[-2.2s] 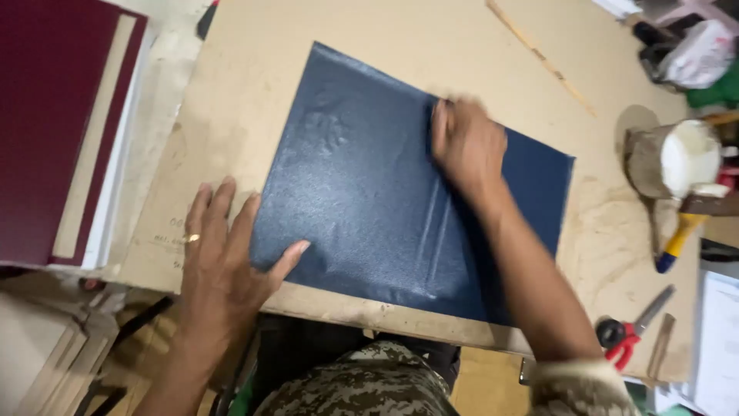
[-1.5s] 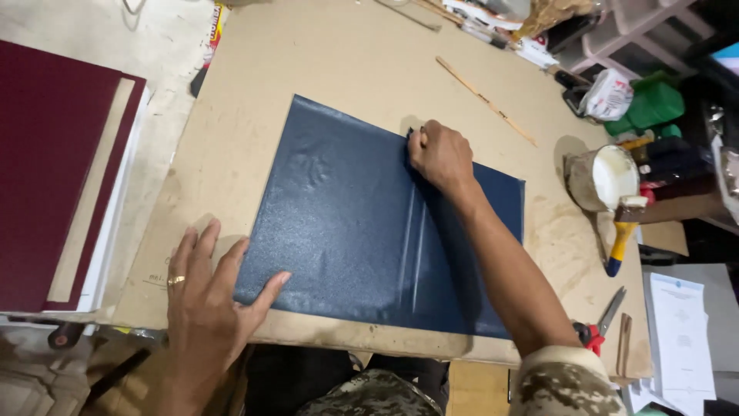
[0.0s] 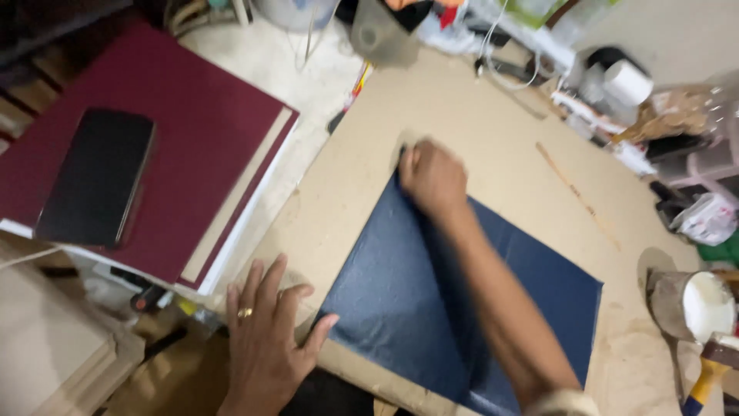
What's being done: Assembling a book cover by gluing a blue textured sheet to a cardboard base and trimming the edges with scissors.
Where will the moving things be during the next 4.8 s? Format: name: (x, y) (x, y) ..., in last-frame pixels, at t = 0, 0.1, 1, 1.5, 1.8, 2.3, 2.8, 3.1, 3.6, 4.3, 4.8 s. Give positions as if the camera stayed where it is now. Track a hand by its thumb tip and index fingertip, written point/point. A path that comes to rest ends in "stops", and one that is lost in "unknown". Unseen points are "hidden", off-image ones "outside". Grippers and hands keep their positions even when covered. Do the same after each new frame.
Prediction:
blue textured book cover sheet: (450, 295) (467, 287) (467, 301) (470, 313) (476, 299) (476, 295) (479, 293) (479, 295) (481, 292) (476, 287) (474, 290)
orange and black cloth rag: (406, 156) (357, 265) (423, 360) (481, 231) (481, 220) stops
left hand: (334, 320)/(309, 294) (333, 320)/(312, 297) (323, 332)/(317, 298) (353, 317)/(340, 294) (377, 265)/(358, 246) (388, 220)/(385, 220) (398, 240)/(398, 239) (400, 250)/(402, 240) (405, 245)/(405, 239) (407, 270)/(414, 247) (389, 235)/(396, 208)
right hand: (409, 151)/(416, 165) (375, 256)/(376, 266) (421, 367)/(424, 362) (479, 225)/(489, 238) (474, 221)/(487, 223) (474, 220)/(485, 223) (470, 221)/(483, 222) (472, 222)/(482, 223) (472, 220)/(483, 222) (472, 220)/(482, 224) (466, 218)/(482, 209)

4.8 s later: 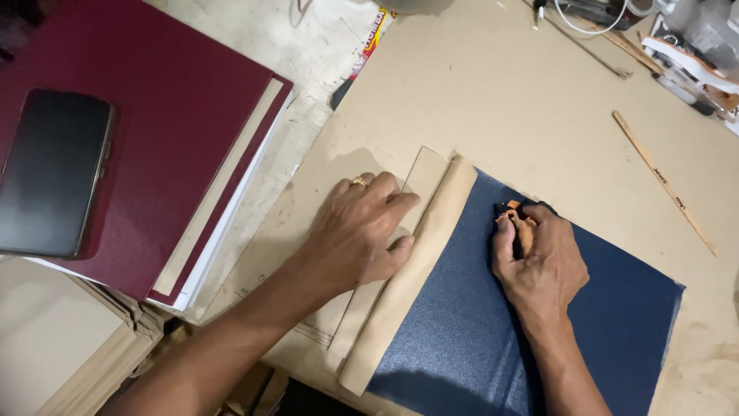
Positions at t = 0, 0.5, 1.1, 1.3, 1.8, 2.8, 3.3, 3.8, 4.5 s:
left hand: (402, 241)/(411, 208) (403, 237)/(401, 225) (404, 231)/(388, 232) (401, 235)/(394, 217) (404, 235)/(394, 233) (405, 240)/(394, 223) (408, 235)/(390, 221) (402, 233)/(385, 234) (390, 228)/(393, 227)

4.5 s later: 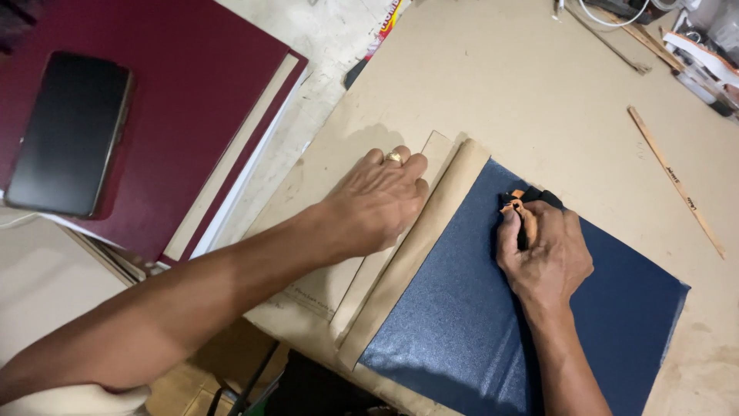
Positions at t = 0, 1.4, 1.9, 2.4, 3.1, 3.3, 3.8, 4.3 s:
blue textured book cover sheet: (510, 295) (510, 295) (510, 295) (529, 299) (522, 316) (524, 305) (524, 294) (518, 290)
orange and black cloth rag: (523, 208) (641, 356) outside stops
yellow-handled glue brush: hidden outside outside (709, 344) (459, 175) (483, 124) (396, 260) (431, 267)
right hand: (511, 210)/(527, 207) (653, 377)/(662, 363) outside outside (442, 180)/(447, 171) (468, 136)/(473, 123) (398, 256)/(401, 248) (411, 260)/(415, 241)

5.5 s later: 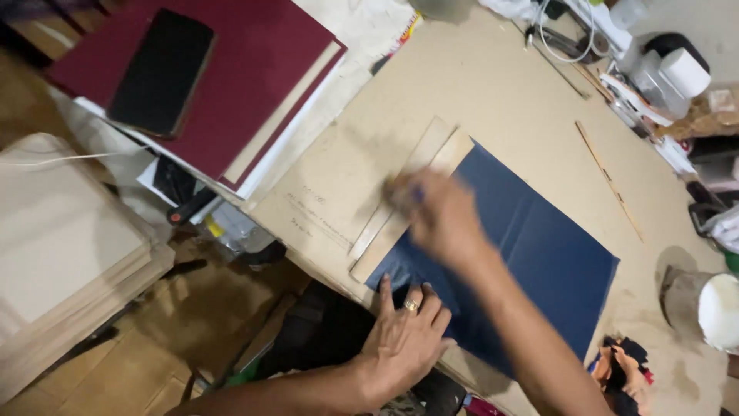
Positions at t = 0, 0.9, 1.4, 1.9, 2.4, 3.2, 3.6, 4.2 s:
blue textured book cover sheet: (494, 254) (497, 270) (481, 257) (480, 254) (480, 247) (478, 254) (478, 247) (483, 245)
orange and black cloth rag: (624, 372) (624, 372) (632, 370) (463, 198) (446, 265) (397, 254) (456, 127) (423, 152)
yellow-handled glue brush: (406, 192) (694, 340) (700, 364) stops
left hand: (451, 341)/(442, 309) (434, 261)/(418, 204) (449, 163)/(446, 126) (407, 196)/(421, 168) (403, 195)/(418, 168) (347, 275)/(358, 192) (349, 270)/(351, 190) (352, 275)/(347, 179)
right hand: (414, 193)/(398, 192) (692, 345)/(689, 343) (614, 368)/(619, 356) (465, 209)/(463, 206) (443, 279)/(440, 298) (373, 253)/(382, 261) (444, 126)/(453, 140) (406, 167)/(408, 169)

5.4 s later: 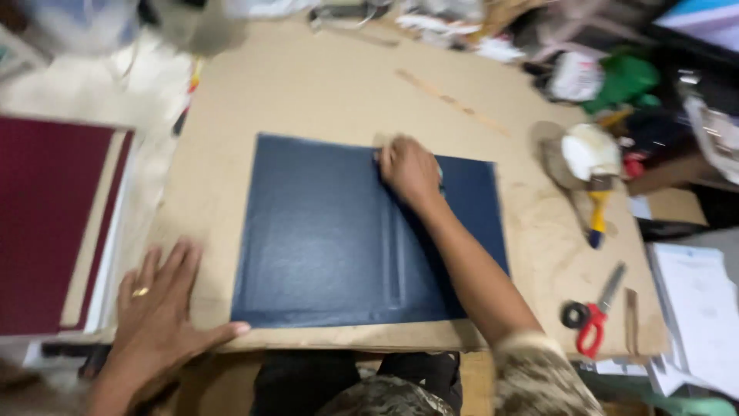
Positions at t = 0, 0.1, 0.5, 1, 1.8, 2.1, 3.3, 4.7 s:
blue textured book cover sheet: (372, 237) (372, 242) (376, 227) (350, 221) (416, 247) (431, 246) (399, 225) (356, 240)
orange and black cloth rag: (387, 159) (436, 173) (481, 300) (622, 266) stops
flat wooden smoothing tool: (640, 322) (640, 322) (640, 322) (640, 322) (696, 356) (659, 337) (363, 285) (297, 194)
left hand: (245, 328)/(195, 246) (236, 328)/(191, 250) (231, 248)/(214, 232) (189, 209)/(186, 232) (258, 198)/(242, 195) (287, 205)/(275, 196) (323, 291)/(295, 247) (287, 309)/(245, 265)
right hand: (383, 157)/(389, 166) (384, 151)/(389, 160) (492, 314)/(489, 299) (670, 259)/(659, 254) (668, 371)/(683, 356) (634, 339)/(644, 320) (377, 277)/(367, 268) (312, 205)/(291, 195)

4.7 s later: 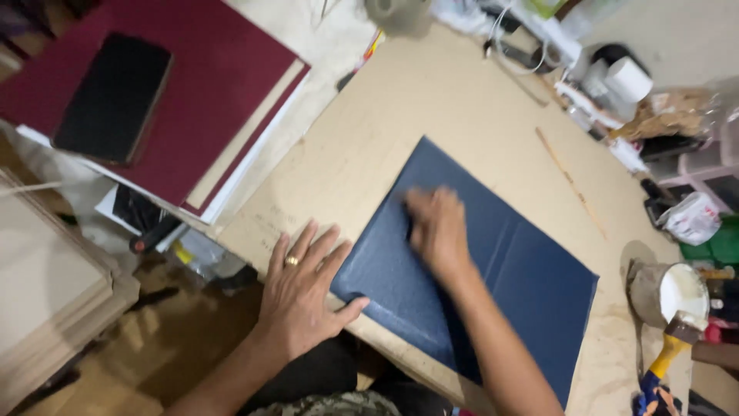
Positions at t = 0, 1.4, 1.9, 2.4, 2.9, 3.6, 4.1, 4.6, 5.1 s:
blue textured book cover sheet: (468, 277) (476, 278) (475, 280) (481, 271) (483, 267) (492, 277) (483, 279) (485, 271) (486, 280)
flat wooden smoothing tool: (410, 201) (408, 195) (425, 150) (432, 326) (502, 239) (458, 245) (420, 272) (425, 149) (501, 249)
left hand: (367, 304)/(350, 244) (367, 300)/(357, 249) (366, 302)/(359, 252) (372, 302)/(360, 253) (372, 303)/(364, 253) (384, 311)/(376, 251) (381, 311)/(365, 249) (384, 306)/(358, 238) (381, 309)/(365, 240)
right hand: (422, 219)/(408, 200) (415, 215)/(399, 197) (433, 175)/(419, 162) (450, 339)/(432, 319) (512, 263)/(494, 247) (471, 265)/(458, 244) (438, 276)/(427, 260) (432, 173)/(423, 156) (510, 268)/(504, 258)

